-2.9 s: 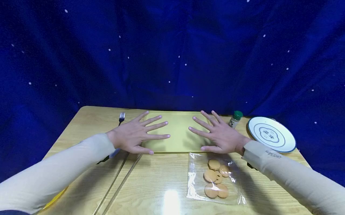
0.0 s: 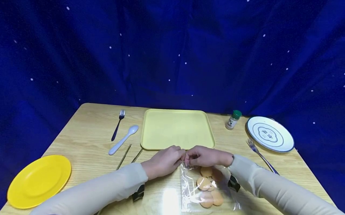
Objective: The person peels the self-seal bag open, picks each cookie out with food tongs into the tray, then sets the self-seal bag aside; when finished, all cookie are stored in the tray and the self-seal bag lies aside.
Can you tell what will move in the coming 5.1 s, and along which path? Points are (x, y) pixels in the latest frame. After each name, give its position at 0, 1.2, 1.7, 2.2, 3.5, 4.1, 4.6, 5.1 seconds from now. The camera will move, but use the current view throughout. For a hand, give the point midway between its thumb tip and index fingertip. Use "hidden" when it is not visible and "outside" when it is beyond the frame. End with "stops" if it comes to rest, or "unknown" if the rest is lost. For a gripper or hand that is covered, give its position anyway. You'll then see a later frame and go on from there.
clear self-seal bag: (208, 185) (208, 186) (207, 185) (207, 184) (204, 183) (204, 184) (206, 182) (203, 179)
plain round cookie: (203, 183) (203, 183) (203, 183) (203, 183) (203, 183) (203, 183) (203, 179) (201, 176)
left hand: (182, 158) (182, 162) (182, 161) (174, 160) (179, 178) (176, 177) (174, 181) (177, 183)
right hand: (187, 161) (186, 162) (187, 161) (188, 160) (189, 159) (193, 157) (203, 160) (203, 157)

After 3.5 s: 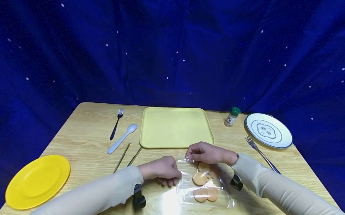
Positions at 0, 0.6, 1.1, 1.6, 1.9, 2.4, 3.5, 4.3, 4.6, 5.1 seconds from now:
clear self-seal bag: (204, 181) (203, 181) (206, 180) (203, 177) (203, 177) (200, 175) (198, 172) (200, 172) stops
scalloped round cookie: (204, 167) (204, 167) (203, 165) (201, 164) (202, 164) (200, 162) stops
plain round cookie: (214, 171) (214, 171) (213, 170) (212, 169) (213, 168) (212, 167) (211, 162) stops
plain round cookie: (199, 179) (199, 179) (201, 177) (198, 174) (198, 174) (196, 173) stops
left hand: (179, 176) (176, 175) (173, 179) (177, 181) (176, 183) (173, 182) (166, 175) (174, 166) (176, 168) (181, 165)
right hand: (188, 157) (192, 155) (202, 157) (202, 154) (212, 156) (216, 155) (222, 159) (221, 165) stops

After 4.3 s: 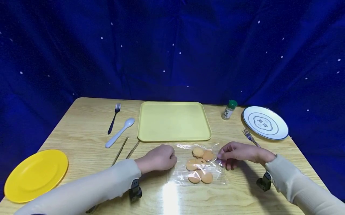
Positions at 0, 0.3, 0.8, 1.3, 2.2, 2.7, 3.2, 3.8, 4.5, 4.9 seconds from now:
metal food tongs: (120, 158) (120, 158) (120, 158) (120, 158) (120, 158) (120, 158) (120, 158) (110, 173) (117, 170) (132, 167)
plain round cookie: (192, 165) (194, 165) (195, 164) (187, 159) stops
left hand: (172, 159) (173, 161) (179, 158) (180, 155) (180, 157) (177, 156) (144, 151) (120, 168) (128, 166) (140, 168)
right hand: (218, 157) (218, 160) (220, 159) (201, 152) (203, 150) (205, 148) stops

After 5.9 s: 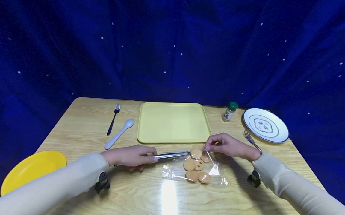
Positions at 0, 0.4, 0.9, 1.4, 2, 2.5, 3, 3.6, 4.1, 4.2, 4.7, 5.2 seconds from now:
metal food tongs: (152, 158) (164, 156) (165, 155) (153, 158) (118, 150) (126, 117) (130, 117) (131, 120) (128, 125) (130, 131) (127, 164) (148, 162)
scalloped round cookie: (196, 153) (199, 154) (199, 155) (190, 156) (161, 144) (153, 108) (151, 109) (153, 112) stops
left hand: (157, 160) (164, 159) (164, 157) (154, 159) (123, 152) (131, 122) (130, 118) (132, 121) (133, 130) (132, 136) (128, 166) (149, 164)

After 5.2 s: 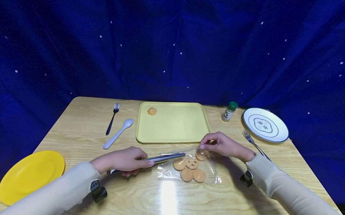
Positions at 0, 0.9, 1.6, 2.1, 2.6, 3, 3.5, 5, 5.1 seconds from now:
metal food tongs: (148, 162) (167, 158) (153, 157) (132, 153) (127, 133) (146, 121) (150, 121) (112, 156) (117, 160)
plain round cookie: (201, 155) (200, 155) (190, 152) (172, 151) (163, 126) (172, 111) stops
left hand: (148, 164) (169, 161) (159, 161) (136, 157) (129, 138) (151, 124) (156, 124) (118, 160) (121, 163)

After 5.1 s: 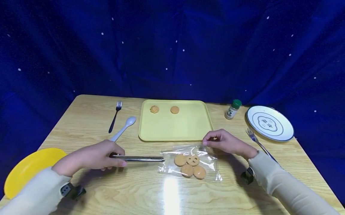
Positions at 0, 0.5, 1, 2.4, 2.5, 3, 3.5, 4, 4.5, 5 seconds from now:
metal food tongs: (120, 158) (137, 156) (142, 159) (122, 144) (127, 138) (156, 119) (168, 118) (171, 119) (162, 118) (122, 139)
plain round cookie: (181, 160) (181, 160) (183, 161) (161, 140) (165, 132) (187, 108) (192, 109) stops
left hand: (124, 161) (141, 159) (147, 163) (127, 150) (130, 145) (161, 123) (174, 121) (176, 122) (169, 121) (129, 144)

